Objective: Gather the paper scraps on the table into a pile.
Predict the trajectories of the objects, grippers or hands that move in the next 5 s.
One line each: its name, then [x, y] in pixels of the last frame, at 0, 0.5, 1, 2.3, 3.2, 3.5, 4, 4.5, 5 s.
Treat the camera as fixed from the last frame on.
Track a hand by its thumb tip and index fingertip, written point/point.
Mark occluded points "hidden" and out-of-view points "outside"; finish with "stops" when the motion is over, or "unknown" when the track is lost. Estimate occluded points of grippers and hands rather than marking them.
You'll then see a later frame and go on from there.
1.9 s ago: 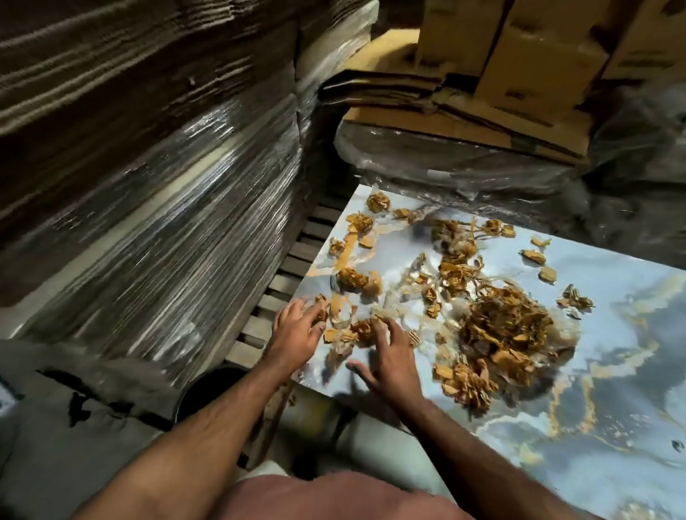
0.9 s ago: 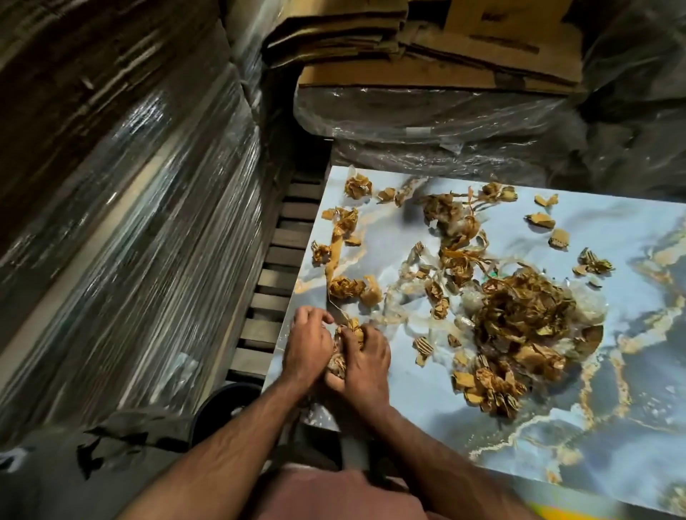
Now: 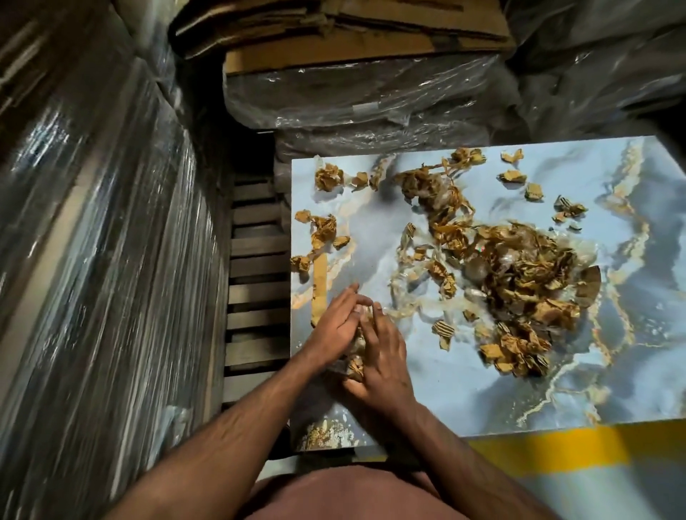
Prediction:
pile of brown paper scraps: [522, 274] [522, 274] [522, 274] [522, 274] [522, 274] [522, 274] [525, 296] [524, 290] [516, 291]
bunch of torn paper scraps and strips: [357, 348] [349, 333] [339, 333] [343, 314] [464, 250] [528, 254] [529, 257] hidden hidden
left hand: [360, 306]/[374, 303] [350, 285]/[351, 267] [334, 271]/[301, 230] [333, 293]/[346, 291] [454, 225]/[486, 237] [524, 237]/[515, 223] [537, 279]/[532, 226] [548, 291]/[539, 228] [536, 291]/[535, 236]
right hand: [338, 372]/[365, 309] [326, 355]/[348, 312] [327, 344]/[341, 323] [332, 326]/[344, 294] [448, 255]/[446, 232] [525, 243]/[526, 227] [535, 250]/[535, 235] [549, 268]/[530, 242] [548, 283]/[542, 246]

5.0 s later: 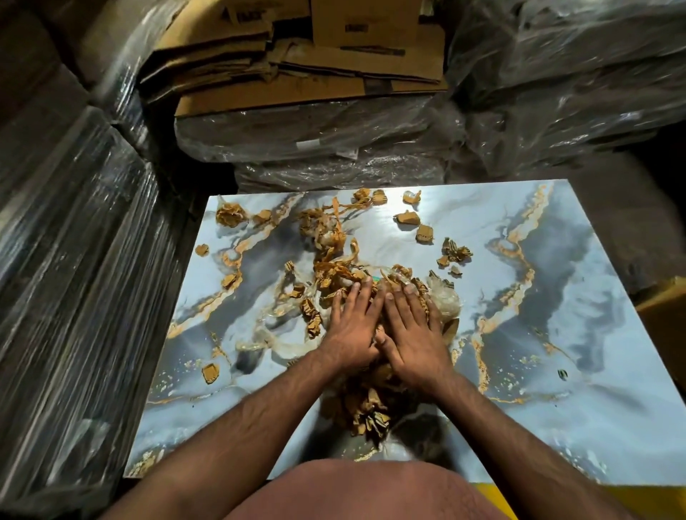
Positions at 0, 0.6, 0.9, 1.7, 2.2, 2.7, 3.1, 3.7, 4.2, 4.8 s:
pile of brown paper scraps: [377, 335] [378, 339] [379, 341] [385, 322] stops
bunch of crumpled paper scraps: [230, 214] [230, 214] [230, 214] [230, 214] [230, 214] [230, 214] [230, 214] [230, 214] [268, 224] [259, 245]
left hand: [382, 337]/[382, 282] [385, 327]/[377, 279] [393, 326]/[380, 273] [268, 264]/[273, 257] [194, 312]/[204, 307] [206, 249]/[198, 234] [223, 245]/[230, 232] [259, 202]/[253, 185] [288, 230]/[290, 210] [273, 237]/[280, 221]
right hand: [380, 331]/[391, 292] [377, 318]/[386, 279] [389, 319]/[385, 280] [290, 287]/[282, 265] [192, 367]/[227, 323] [195, 301]/[224, 265] [233, 264]/[244, 233] [235, 243]/[241, 245] [251, 266]/[250, 256] [257, 278]/[254, 251]

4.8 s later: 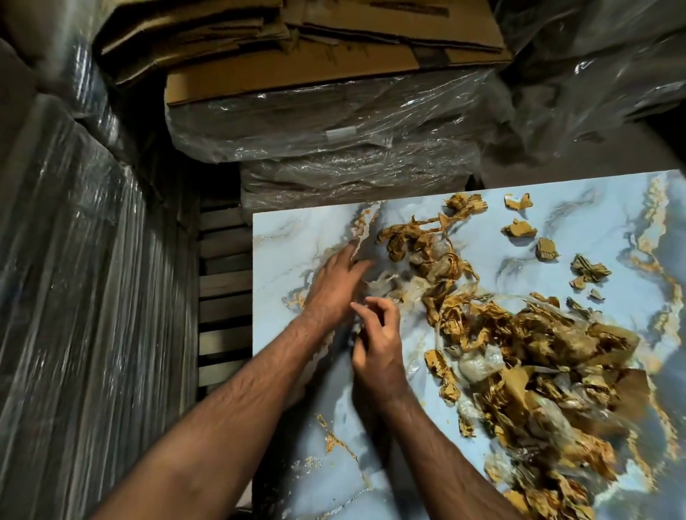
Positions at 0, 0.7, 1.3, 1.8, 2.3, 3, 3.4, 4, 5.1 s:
pile of brown paper scraps: [531, 370] [531, 370] [531, 370] [531, 370] [531, 370] [531, 370] [515, 392] [514, 387] [503, 371]
bunch of crumpled paper scraps: [348, 287] [340, 295] [361, 288] [366, 293] [350, 314] [557, 358] [577, 367] hidden hidden
left hand: [367, 275]/[368, 251] [349, 302]/[332, 251] [358, 282]/[355, 256] [362, 274]/[364, 282] [340, 285]/[344, 276] [570, 341]/[536, 303] [567, 377]/[555, 331] [616, 424]/[571, 341] [577, 298]/[578, 278]
right hand: [367, 339]/[357, 302] [383, 321]/[388, 297] [345, 322]/[383, 265] [353, 310]/[375, 280] [338, 340]/[340, 303] [546, 354]/[541, 324] [566, 384]/[574, 322] [619, 395]/[588, 341] [620, 270]/[619, 251]

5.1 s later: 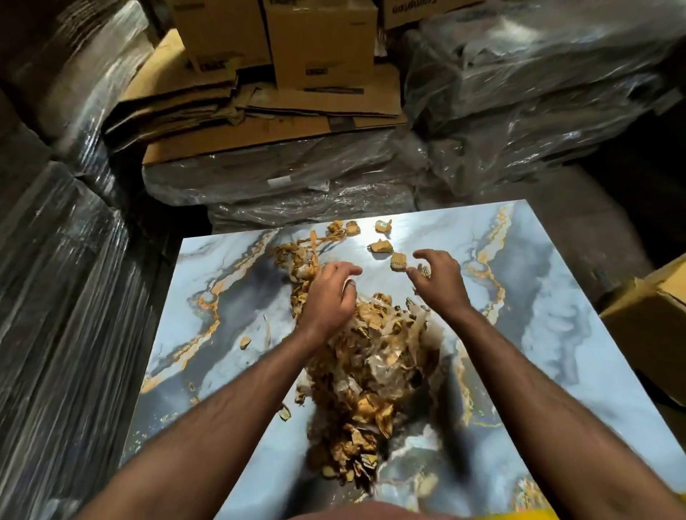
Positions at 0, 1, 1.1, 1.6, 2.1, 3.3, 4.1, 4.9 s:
bunch of brown cardboard bits: [382, 247] [377, 252] [378, 253] [387, 259] [387, 255] [329, 253] [310, 262] [312, 249]
left hand: [349, 281]/[358, 269] [376, 224]/[360, 209] [376, 221]/[368, 217] [392, 230]/[380, 218] [375, 249]/[362, 233] [320, 280]/[291, 237] [319, 261]/[301, 254] [280, 261]/[288, 260]
right hand: [406, 267]/[414, 254] [371, 262]/[382, 220] [371, 262]/[383, 220] [376, 264]/[382, 223] [384, 258]/[383, 247] [332, 264]/[331, 247] [303, 279]/[297, 242] [313, 259]/[307, 242]

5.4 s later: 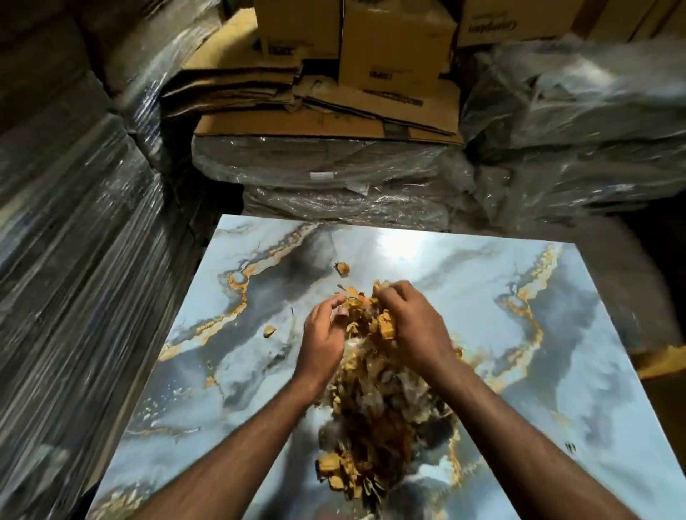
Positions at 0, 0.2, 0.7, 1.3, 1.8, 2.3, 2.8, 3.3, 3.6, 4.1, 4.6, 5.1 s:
pile of brown paper scraps: [377, 397] [377, 397] [378, 391] [381, 394] [378, 395] [382, 391] [370, 423] [382, 403] [384, 397] [388, 370] [394, 359] [394, 359]
handful of brown paper scraps: hidden hidden hidden hidden hidden hidden outside [359, 509] [361, 505] [360, 474] [356, 474] [374, 454]
left hand: [342, 314]/[348, 296] [370, 330]/[353, 294] [382, 350]/[371, 326] [376, 349]/[366, 330] [379, 345]/[374, 311] [359, 368]/[363, 335] [315, 439]/[334, 424] [341, 519]/[328, 467] [342, 501]/[315, 456] [349, 461]/[343, 437] [323, 463]/[315, 445] [329, 467]/[330, 458]
right hand: [373, 337]/[371, 296] [379, 364]/[381, 311] [376, 370]/[387, 330] [381, 364]/[389, 309] [403, 345]/[399, 316] [414, 390]/[412, 360] [393, 466]/[389, 441] outside/[408, 493] outside/[386, 474] outside/[353, 466] [338, 489]/[342, 451] [360, 465]/[355, 440]

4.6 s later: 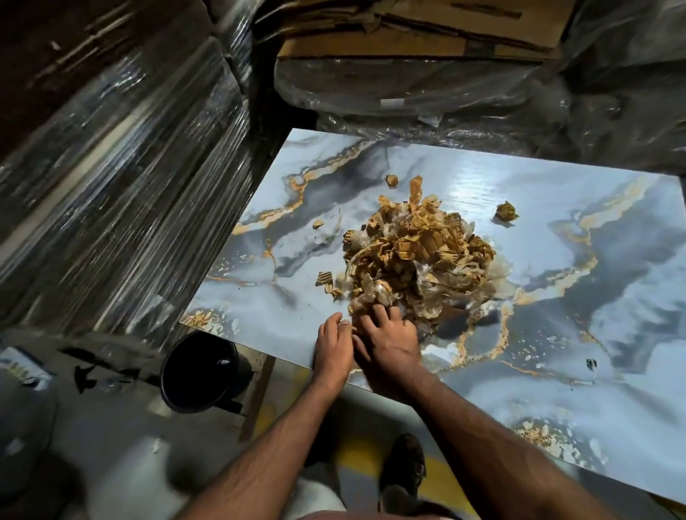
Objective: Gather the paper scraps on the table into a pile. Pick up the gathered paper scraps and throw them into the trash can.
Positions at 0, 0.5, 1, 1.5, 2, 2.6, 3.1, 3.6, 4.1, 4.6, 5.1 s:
handful of brown paper scraps: [370, 335] [387, 320] [417, 255] [391, 253] [379, 242] [377, 236] [218, 284] [176, 358] [210, 365] [218, 371] [218, 371]
left hand: [343, 320]/[341, 311] [348, 322]/[351, 322] [358, 286]/[353, 282] [368, 244]/[396, 248] [365, 219]/[402, 234] [375, 227]/[390, 223] [182, 280]/[198, 276] [144, 347]/[158, 351] [168, 355]/[173, 360] [138, 348]/[151, 347] [196, 290]/[212, 290]
right hand: [353, 342]/[362, 318] [374, 328]/[373, 311] [410, 258]/[405, 261] [398, 229]/[391, 240] [387, 216]/[373, 236] [382, 236]/[371, 214] [173, 283]/[177, 287] [133, 334]/[148, 354] [179, 335]/[186, 353] [138, 337]/[140, 344] [236, 276]/[227, 279]

